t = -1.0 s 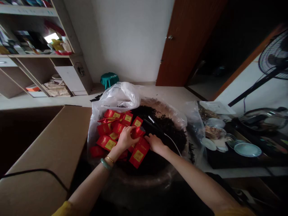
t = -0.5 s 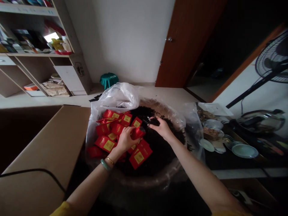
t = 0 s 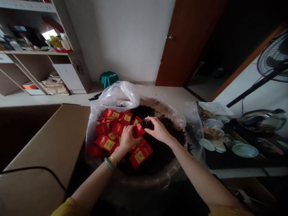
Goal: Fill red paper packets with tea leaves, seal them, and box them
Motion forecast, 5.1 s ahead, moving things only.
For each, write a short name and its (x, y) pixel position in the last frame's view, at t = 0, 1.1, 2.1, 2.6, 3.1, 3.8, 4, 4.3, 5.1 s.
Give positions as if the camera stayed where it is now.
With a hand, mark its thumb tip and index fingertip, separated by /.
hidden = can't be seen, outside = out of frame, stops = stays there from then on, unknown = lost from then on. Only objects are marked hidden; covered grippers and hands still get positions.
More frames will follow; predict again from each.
red paper tea packet: (138, 131) (139, 134) (136, 134) (136, 133) (138, 133) (140, 130) (140, 131) (140, 133) (139, 138)
right hand: (145, 128)/(143, 120) (145, 132)/(138, 131) (146, 144)/(141, 132) (152, 132)/(149, 131) (144, 130)/(141, 121) (146, 126)/(143, 122) (144, 127)/(145, 125) (141, 130)/(143, 130) (143, 130)/(142, 134)

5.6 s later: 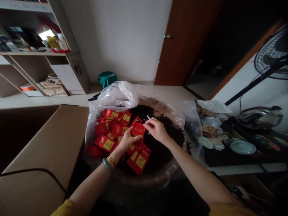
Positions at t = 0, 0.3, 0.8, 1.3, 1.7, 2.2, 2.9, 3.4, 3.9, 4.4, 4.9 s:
red paper tea packet: (138, 130) (142, 137) (143, 137) (141, 138) (136, 133) (139, 137) (139, 141) (137, 138) (135, 136) (136, 140) (136, 140)
black handheld heat sealer: (148, 119) (148, 119) (148, 119) (148, 119) (148, 119) (148, 119) (148, 119) (151, 123) (149, 123) (141, 131) (143, 131)
left hand: (144, 135)/(140, 129) (146, 146)/(142, 132) (145, 147)/(142, 133) (143, 145)/(141, 132) (141, 137)/(135, 129) (139, 131)/(138, 131) (143, 135)/(141, 132) (143, 136)/(142, 135) (141, 134)/(139, 134) (143, 138)/(141, 135) (142, 138)/(141, 134)
right hand: (144, 124)/(144, 128) (147, 135)/(140, 132) (146, 139)/(143, 136) (145, 134)/(145, 130) (150, 128)/(147, 126) (140, 131)/(142, 131) (138, 131)/(140, 132) (152, 127)/(153, 119) (149, 129)/(147, 121) (144, 135)/(141, 130) (146, 135)/(143, 130)

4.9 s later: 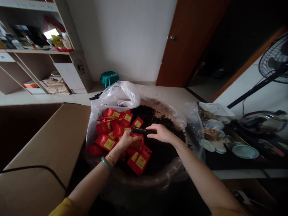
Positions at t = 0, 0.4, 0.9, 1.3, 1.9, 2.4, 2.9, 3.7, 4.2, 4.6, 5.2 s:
red paper tea packet: (137, 140) (136, 140) (135, 141) (134, 140) (116, 129) (116, 125) (116, 134) (116, 134) hidden hidden hidden
black handheld heat sealer: (144, 131) (144, 130) (143, 130) (143, 129) (156, 130) stops
red paper tea packet: (141, 161) (141, 161) (141, 161) (141, 161) (141, 160) (139, 144) (140, 138) (135, 147) stops
red paper tea packet: hidden hidden hidden hidden hidden hidden (105, 121) (106, 121) (135, 131) stops
left hand: (143, 138)/(142, 135) (141, 131)/(139, 131) (141, 131)/(139, 129) (141, 132)/(138, 129) (113, 117)/(115, 122) (121, 119)/(119, 113) (142, 136)/(138, 142) (115, 126)/(111, 128) (135, 132)/(136, 132) (135, 131)/(134, 128) (134, 130)/(134, 130)
right hand: (147, 136)/(144, 130) (147, 134)/(143, 130) (146, 134)/(143, 129) (145, 133)/(143, 128) (146, 149)/(149, 143) (148, 139)/(146, 139) (146, 130)/(143, 129) (142, 136)/(140, 133) (141, 132)/(139, 134) stops

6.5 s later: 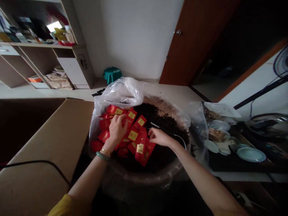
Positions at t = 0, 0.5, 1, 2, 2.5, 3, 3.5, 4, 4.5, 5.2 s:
red paper tea packet: (142, 146) (146, 138) (143, 139) (142, 136) (145, 134) (147, 135) (147, 135) (143, 132) (141, 130) (141, 130)
red paper tea packet: (126, 123) (131, 117) stops
red paper tea packet: (146, 154) (139, 151) stops
left hand: (127, 120)/(126, 116) (142, 132)/(143, 135) (141, 132)/(142, 134) (141, 132)/(143, 132) (142, 134)/(143, 130) (143, 138)/(144, 128) (143, 137)/(145, 128) (144, 134)/(141, 128) (142, 133)/(139, 125) (143, 134)/(139, 125)
right hand: (150, 141)/(148, 137) (151, 127)/(146, 122) (149, 128)/(146, 122) (147, 132)/(148, 137) (143, 134)/(141, 133) (145, 130)/(141, 133) (144, 131)/(140, 133) (153, 129)/(150, 132) (150, 153)/(147, 134) (156, 138)/(153, 134)

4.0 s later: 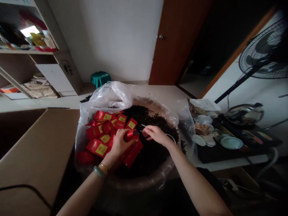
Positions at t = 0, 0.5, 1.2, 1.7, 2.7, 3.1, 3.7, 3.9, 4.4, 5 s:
left hand: (134, 138)/(131, 132) (132, 137)/(128, 129) (133, 138)/(129, 129) (135, 139)/(131, 130) (137, 141)/(132, 131) (135, 138)/(128, 129) (135, 137)/(128, 129) (133, 138)/(129, 135) (137, 141)/(135, 137) (136, 143)/(134, 140)
right hand: (142, 132)/(140, 135) (143, 156)/(139, 137) (147, 141)/(144, 137) (137, 130)/(137, 123) (138, 134)/(137, 130) (140, 129)/(137, 121) (139, 131)/(133, 131) (135, 134)/(133, 134) (138, 134)/(134, 129) (143, 134)/(140, 134)

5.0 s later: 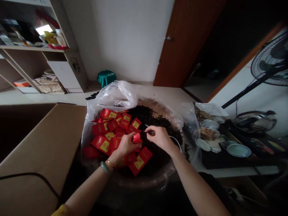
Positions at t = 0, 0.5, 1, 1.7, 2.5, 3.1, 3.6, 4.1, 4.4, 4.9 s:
left hand: (140, 143)/(138, 139) (142, 141)/(138, 137) (142, 145)/(140, 141) (141, 145)/(138, 139) (141, 142)/(136, 138) (143, 145)/(137, 142) (138, 132)/(137, 135) (138, 132)/(135, 134) (141, 136)/(140, 136) (143, 136)/(141, 138)
right hand: (148, 134)/(144, 133) (136, 144)/(135, 138) (135, 139)/(137, 137) (136, 142)/(137, 142) (144, 137)/(142, 138) (139, 142)/(139, 143) (138, 133)/(139, 132) stops

